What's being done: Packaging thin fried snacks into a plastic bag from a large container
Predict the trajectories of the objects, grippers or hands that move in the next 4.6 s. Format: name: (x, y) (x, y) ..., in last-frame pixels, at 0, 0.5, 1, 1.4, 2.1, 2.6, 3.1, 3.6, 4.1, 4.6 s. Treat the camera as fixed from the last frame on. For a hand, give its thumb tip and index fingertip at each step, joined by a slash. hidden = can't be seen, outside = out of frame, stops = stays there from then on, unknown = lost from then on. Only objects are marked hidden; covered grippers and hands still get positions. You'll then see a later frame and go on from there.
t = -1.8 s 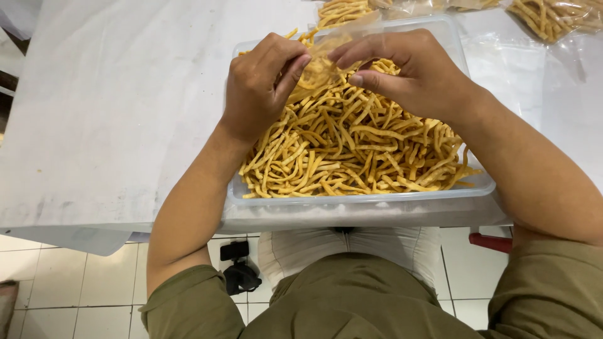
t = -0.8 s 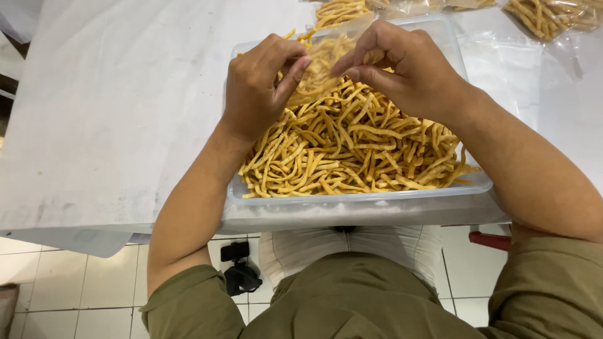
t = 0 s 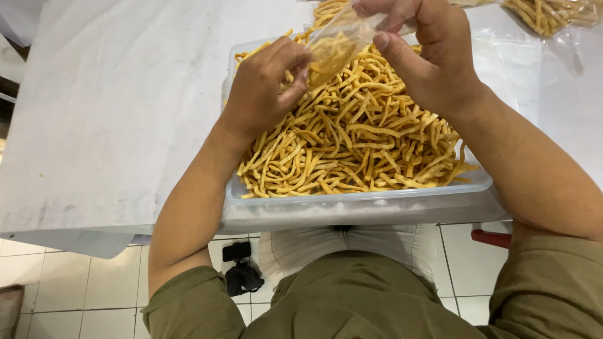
clear plastic bag partly filled with snacks: (332, 49) (330, 51) (317, 49) (301, 35) (301, 35) (302, 34) (304, 27) (308, 26) stops
thin yellow fried snack stick: hidden hidden hidden hidden hidden hidden hidden (347, 74) (363, 79) hidden
left hand: (304, 70)/(310, 62) (309, 62)/(305, 68) (282, 39)/(280, 47) (267, 30)/(267, 38) (270, 32)/(271, 44) stops
right hand: (378, 32)/(388, 34) (377, 38)/(392, 44) (377, 30)/(390, 40) (372, 35)/(380, 53) (352, 77)/(352, 74) (345, 107)/(321, 100) (314, 123)/(308, 112) (352, 76)/(351, 71) (365, 65)/(374, 43) (365, 82)/(370, 77)

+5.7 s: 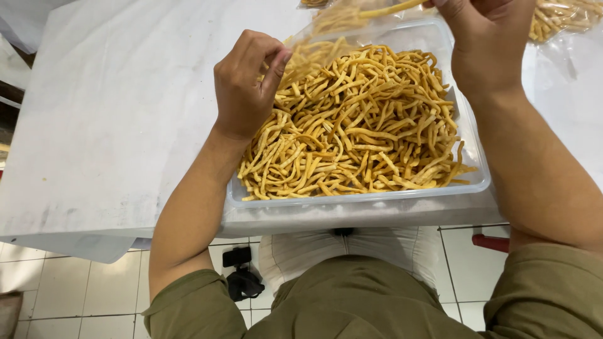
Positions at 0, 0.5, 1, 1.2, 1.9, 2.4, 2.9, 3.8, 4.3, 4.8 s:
clear plastic bag partly filled with snacks: (322, 45) (332, 68) (332, 74) (332, 73) (322, 61) (324, 70) (328, 68) (270, 42) (261, 43) (267, 44)
long yellow fried snack stick: (392, 9) (341, 79) hidden hidden hidden hidden hidden hidden hidden hidden
left hand: (286, 48)/(281, 56) (305, 66)/(300, 69) (312, 74)/(305, 73) (314, 76)/(309, 73) (292, 56)/(288, 62) (296, 56)/(292, 65) (298, 60)/(295, 68) (229, 46)/(240, 51) (218, 42)/(229, 45) (227, 37)/(238, 46)
right hand: outside (369, 60)/(374, 57) (353, 79)/(353, 77) (351, 77)/(351, 74) (369, 72)/(348, 59) (358, 73)/(345, 72) (363, 74)/(372, 83) (302, 142)/(273, 109) (279, 170)/(233, 135) (287, 178)/(248, 142)

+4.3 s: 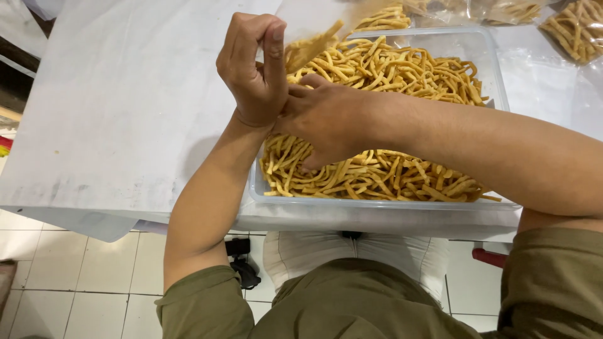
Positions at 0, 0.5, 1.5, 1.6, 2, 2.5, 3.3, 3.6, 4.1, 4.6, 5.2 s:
clear plastic bag partly filled with snacks: (316, 34) (320, 35) (325, 36) (326, 36) (335, 40) (361, 52) (366, 54) (368, 56) (379, 66) (379, 69) (359, 62)
long yellow fried snack stick: hidden hidden hidden hidden hidden hidden (424, 98) (499, 39) (420, 67) (391, 81) hidden
left hand: (273, 28)/(281, 33) (281, 24)/(287, 34) (287, 23)/(294, 33) (289, 24)/(293, 34) (299, 30)/(299, 41) (322, 39)/(314, 54) (333, 48)/(325, 55) (333, 48)/(322, 58) (338, 58)/(329, 65) (346, 62)/(336, 67) (336, 51)/(330, 55)
right hand: (306, 167)/(262, 127) (313, 177)/(275, 135) (439, 124)/(410, 93) (441, 120)/(410, 92) (450, 111)/(425, 88) (464, 90)/(442, 81) (442, 97)/(433, 87) (551, 17)/(538, 18) (459, 61)/(454, 53) (429, 73)/(433, 65) (370, 67)/(378, 65)

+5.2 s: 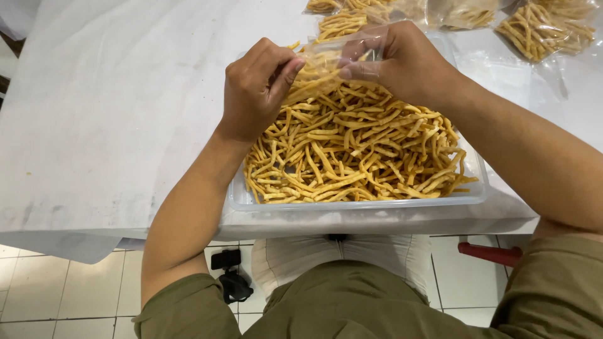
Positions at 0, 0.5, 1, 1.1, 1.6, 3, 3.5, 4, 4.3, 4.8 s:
clear plastic bag partly filled with snacks: (325, 70) (322, 70) (321, 70) (325, 53) (320, 45) (331, 49) (337, 64) (338, 75) (337, 64) (331, 47)
long yellow fried snack stick: hidden hidden hidden hidden hidden (380, 31) (346, 62) hidden hidden hidden
left hand: (301, 60)/(297, 64) (301, 56)/(297, 64) (302, 54)/(298, 62) (289, 45)/(287, 56) (281, 40)/(277, 50) (292, 47)/(285, 56) (304, 59)/(298, 65) (319, 75)/(311, 76) (308, 59)/(297, 66) (297, 49)/(290, 58)
right hand: (337, 74)/(345, 72) (334, 69)/(341, 72) (330, 74)/(332, 74) (346, 50)/(357, 53) (396, 102)/(382, 99) (413, 21)/(418, 19) (381, 42)/(386, 37) (350, 79)/(350, 75) (366, 45)/(358, 44) (398, 76)/(397, 74)

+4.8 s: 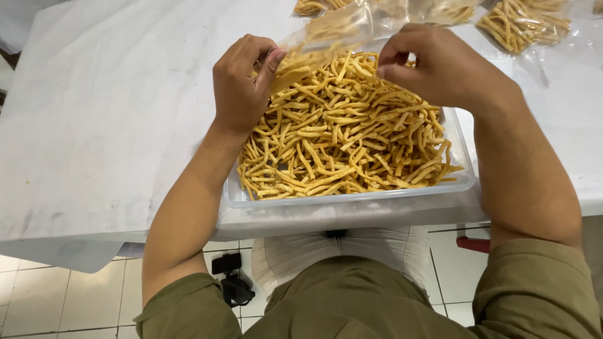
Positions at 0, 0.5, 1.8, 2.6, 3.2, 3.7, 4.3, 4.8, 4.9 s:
clear plastic bag partly filled with snacks: (316, 47) (316, 49) (317, 60) (326, 63) (330, 69) (331, 74) (331, 78) (336, 70) (335, 67)
long yellow fried snack stick: hidden hidden hidden (359, 48) (341, 64) hidden hidden hidden hidden
left hand: (282, 50)/(277, 59) (282, 49)/(277, 60) (288, 54)/(280, 64) (290, 56)/(281, 65) (299, 64)/(291, 70) (306, 71)/(299, 75) (312, 75)/(305, 79) (311, 81)/(302, 84) (309, 77)/(298, 83)
right hand: (382, 72)/(381, 71) (369, 97)/(400, 104) unknown

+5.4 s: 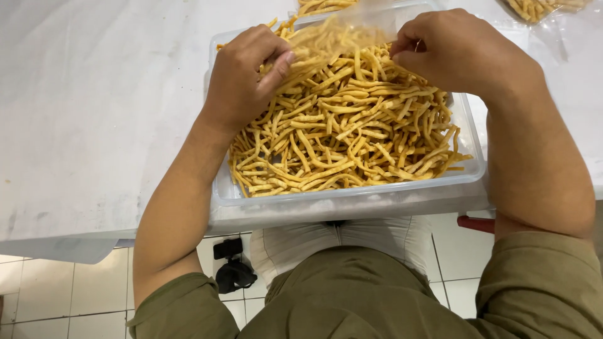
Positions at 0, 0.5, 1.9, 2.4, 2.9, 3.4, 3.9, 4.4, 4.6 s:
clear plastic bag partly filled with snacks: (328, 42) (325, 39) (314, 34) (316, 40) (330, 51) (331, 58) (327, 63) (324, 51) (325, 57)
long yellow fried snack stick: hidden hidden hidden hidden (335, 53) (329, 73) hidden hidden hidden
left hand: (292, 53)/(285, 62) (287, 42)/(279, 53) (283, 37)/(272, 47) (290, 45)/(281, 54) (294, 54)/(287, 59) (302, 61)/(294, 63) (317, 71)/(305, 74) (297, 50)/(293, 54) (303, 56)/(296, 59)
right hand: (402, 56)/(399, 59) (384, 74)/(380, 76) unknown

